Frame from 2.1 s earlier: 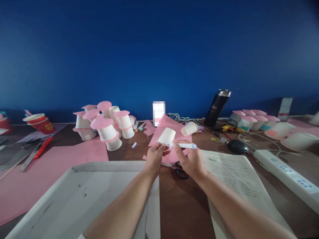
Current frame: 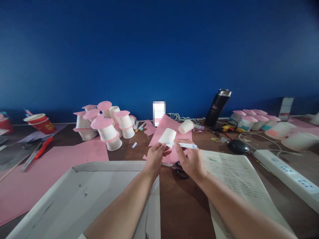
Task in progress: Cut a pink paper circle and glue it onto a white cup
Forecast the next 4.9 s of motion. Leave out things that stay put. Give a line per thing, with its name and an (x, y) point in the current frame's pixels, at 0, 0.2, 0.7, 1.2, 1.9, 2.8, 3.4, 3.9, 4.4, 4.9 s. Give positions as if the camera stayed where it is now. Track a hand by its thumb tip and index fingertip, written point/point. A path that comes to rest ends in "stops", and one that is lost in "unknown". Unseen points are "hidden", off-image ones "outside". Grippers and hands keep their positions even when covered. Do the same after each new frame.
left hand: (167, 142)/(168, 146) (167, 142)/(167, 146) (168, 143)/(168, 146) (167, 142)/(168, 146) (168, 143)/(168, 147) (168, 142)/(168, 147) (166, 142)/(165, 145) (166, 142)/(165, 146) (161, 143)/(163, 144) (161, 142)/(161, 143)

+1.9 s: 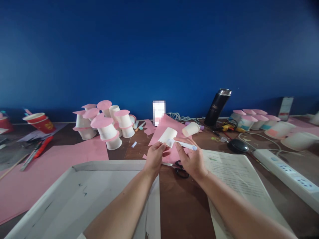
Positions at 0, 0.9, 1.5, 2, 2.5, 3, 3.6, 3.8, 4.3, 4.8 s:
left hand: (168, 142)/(168, 146) (168, 142)/(168, 146) (166, 141)/(165, 144) (166, 142)/(165, 145) (161, 142)/(163, 143) (161, 142)/(161, 142) (163, 142)/(164, 143) stops

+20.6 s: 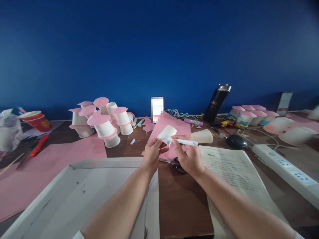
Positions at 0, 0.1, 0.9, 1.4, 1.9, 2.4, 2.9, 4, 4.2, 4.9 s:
left hand: (165, 139)/(164, 141) (165, 139)/(164, 141) (160, 138)/(161, 140) (160, 139)/(161, 140) (162, 138)/(162, 140) (158, 139)/(159, 139) (159, 139)/(160, 140) (160, 138)/(160, 140) stops

